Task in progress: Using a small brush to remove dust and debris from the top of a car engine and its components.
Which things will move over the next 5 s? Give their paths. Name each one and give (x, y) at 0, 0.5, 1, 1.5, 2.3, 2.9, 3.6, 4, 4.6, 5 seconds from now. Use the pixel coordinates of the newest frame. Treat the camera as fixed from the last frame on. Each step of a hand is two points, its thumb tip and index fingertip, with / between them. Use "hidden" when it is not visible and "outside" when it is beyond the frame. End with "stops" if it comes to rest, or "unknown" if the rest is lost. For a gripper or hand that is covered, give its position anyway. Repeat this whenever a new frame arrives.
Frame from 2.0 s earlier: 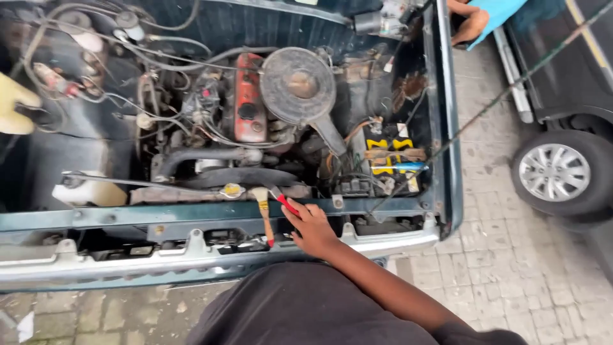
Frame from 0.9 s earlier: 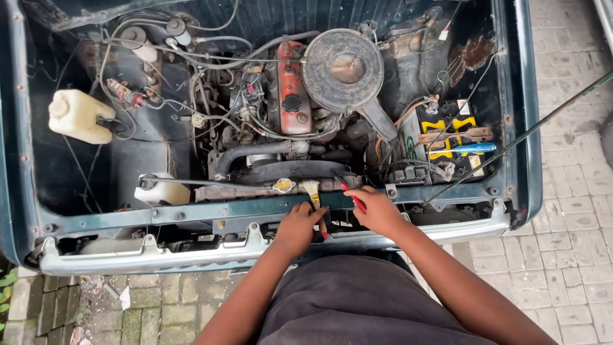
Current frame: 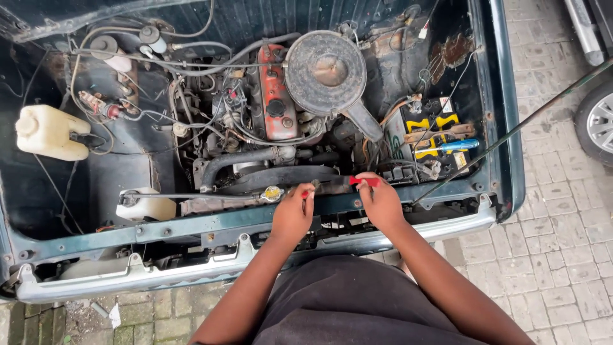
wooden paintbrush with red tip: (310, 189) (306, 195) (311, 198) (316, 199) (311, 200) (313, 198) (308, 197) (279, 193) (243, 179) (248, 183)
red-handled brush with dark bristles: (356, 181) (355, 191) (350, 202) (348, 208) (368, 185) (369, 194) (373, 192) (333, 183) (301, 170) (293, 180)
left hand: (310, 195)/(312, 190) (309, 201)/(314, 193) (314, 206)/(318, 199) (317, 211)/(323, 203) (312, 204)/(318, 198) (315, 204)/(319, 197) (309, 204)/(314, 198) (276, 198)/(286, 194) (244, 186)/(249, 182) (251, 191)/(254, 186)
right hand: (366, 184)/(355, 179) (361, 197)/(350, 186) (346, 209)/(341, 192) (344, 217)/(339, 197) (371, 186)/(359, 180) (374, 190)/(363, 187) (374, 192)/(364, 187) (338, 182)/(334, 183) (291, 172)/(303, 188) (295, 180)/(301, 185)

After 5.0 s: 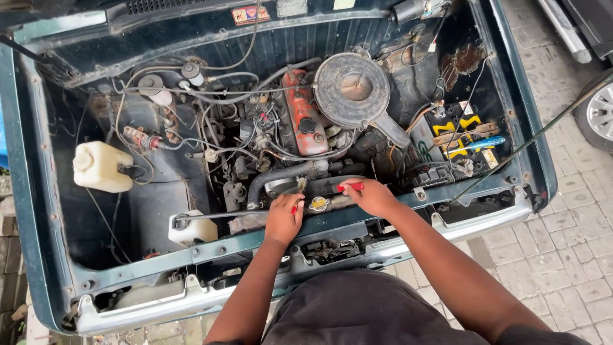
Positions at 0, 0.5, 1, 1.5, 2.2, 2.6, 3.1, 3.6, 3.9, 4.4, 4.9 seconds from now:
wooden paintbrush with red tip: (298, 196) (296, 196) (294, 195) (294, 196) (294, 194) (295, 195) (294, 195) (294, 196) (250, 196) (231, 200) (230, 200)
red-handled brush with dark bristles: (346, 187) (343, 188) (347, 169) (327, 165) (347, 158) (337, 165) (350, 170) (335, 171) (335, 178) (267, 193) (259, 195)
left hand: (302, 203)/(303, 198) (301, 203)/(300, 198) (301, 202)/(298, 196) (301, 201)/(297, 195) (300, 200)/(297, 194) (300, 200)/(298, 194) (300, 201)/(297, 196) (300, 201)/(298, 196) (259, 203)/(259, 195) (239, 204)/(236, 200) (237, 203)/(235, 201)
right hand: (350, 186)/(353, 192) (345, 187)/(351, 196) (345, 169)/(350, 183) (326, 167)/(324, 167) (343, 159)/(337, 157) (341, 163)/(334, 161) (346, 169)/(343, 165) (336, 171)/(333, 177) (336, 177)/(330, 174) (271, 189)/(266, 187) (261, 187)/(262, 194)

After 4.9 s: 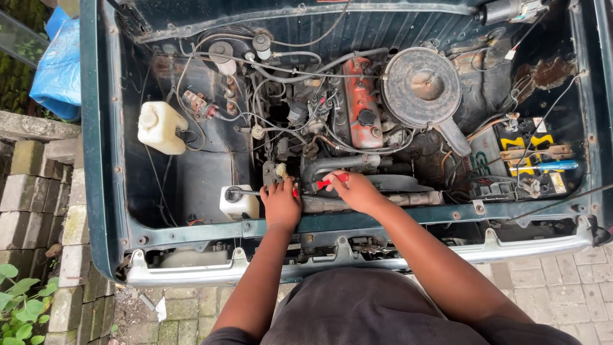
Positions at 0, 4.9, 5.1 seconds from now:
wooden paintbrush with red tip: (288, 181) (381, 235) (362, 211)
red-handled brush with dark bristles: (328, 182) (467, 218) (461, 212)
left hand: (296, 185)/(292, 182) (362, 234)/(369, 195) (354, 202)/(354, 182)
right hand: (334, 174)/(329, 181) (470, 218)/(458, 209) (472, 214)/(458, 205)

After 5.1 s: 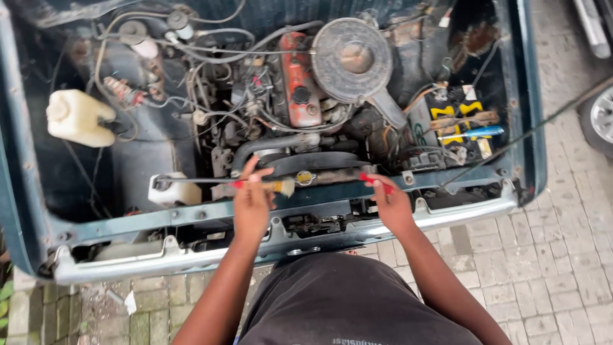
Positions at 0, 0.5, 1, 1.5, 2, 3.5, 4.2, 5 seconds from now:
wooden paintbrush with red tip: (264, 186) (289, 173) (287, 172) (290, 170) (289, 167) (286, 168) (289, 164) (286, 157)
red-handled brush with dark bristles: (372, 181) (358, 168) (342, 159) (339, 160) (344, 164) (394, 178) (335, 95) (325, 92)
left hand: (253, 178)/(256, 158) (292, 174)/(295, 163) (290, 174)/(292, 161) (296, 176)/(296, 162) (296, 176)/(294, 162) (294, 170)/(288, 159) (296, 168)/(291, 150) (290, 159)/(283, 142)
right hand: (380, 182)/(369, 174) (362, 171)/(353, 167) (341, 160)/(339, 163) (343, 159)/(338, 163) (348, 167)/(341, 163) (406, 181)/(391, 173) (351, 84)/(336, 97) (327, 89)/(323, 108)

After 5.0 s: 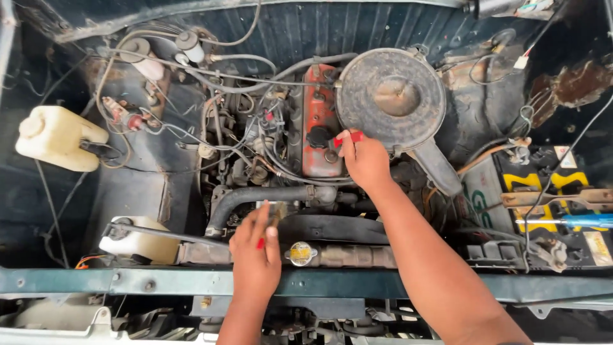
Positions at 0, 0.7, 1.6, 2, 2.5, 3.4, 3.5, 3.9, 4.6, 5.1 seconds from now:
wooden paintbrush with red tip: (269, 226) (298, 145) (297, 145) (298, 145) (298, 146) (297, 151) stops
left hand: (273, 230)/(271, 203) (322, 152)/(314, 125) (324, 152)/(314, 130) (326, 151)/(314, 130) (329, 149)/(310, 133) (311, 148)/(305, 137) (309, 148)/(305, 138) stops
right hand: (345, 136)/(340, 160) (354, 130)/(342, 137) (359, 127)/(347, 134) (356, 127)/(345, 135) (348, 134)/(343, 145) (354, 129)/(341, 140) (353, 130)/(340, 140) (350, 130)/(336, 138) (346, 136)/(338, 151) (347, 135)/(336, 143)

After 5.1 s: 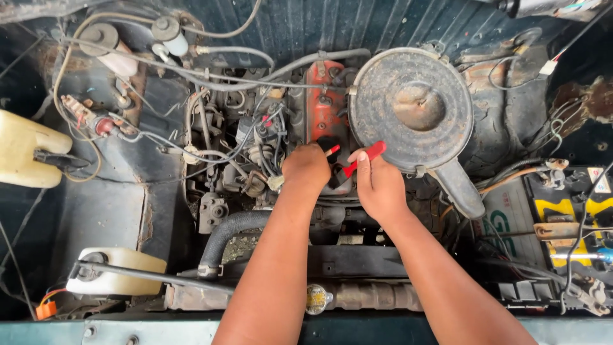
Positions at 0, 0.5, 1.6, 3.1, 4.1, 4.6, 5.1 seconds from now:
red-handled brush with dark bristles: (356, 164) (355, 164) (367, 149) (358, 162) (354, 165) stops
right hand: (367, 155)/(351, 162) (362, 158)/(350, 163) (372, 154)/(355, 161) (354, 161)/(345, 157) (352, 164)/(342, 160) stops

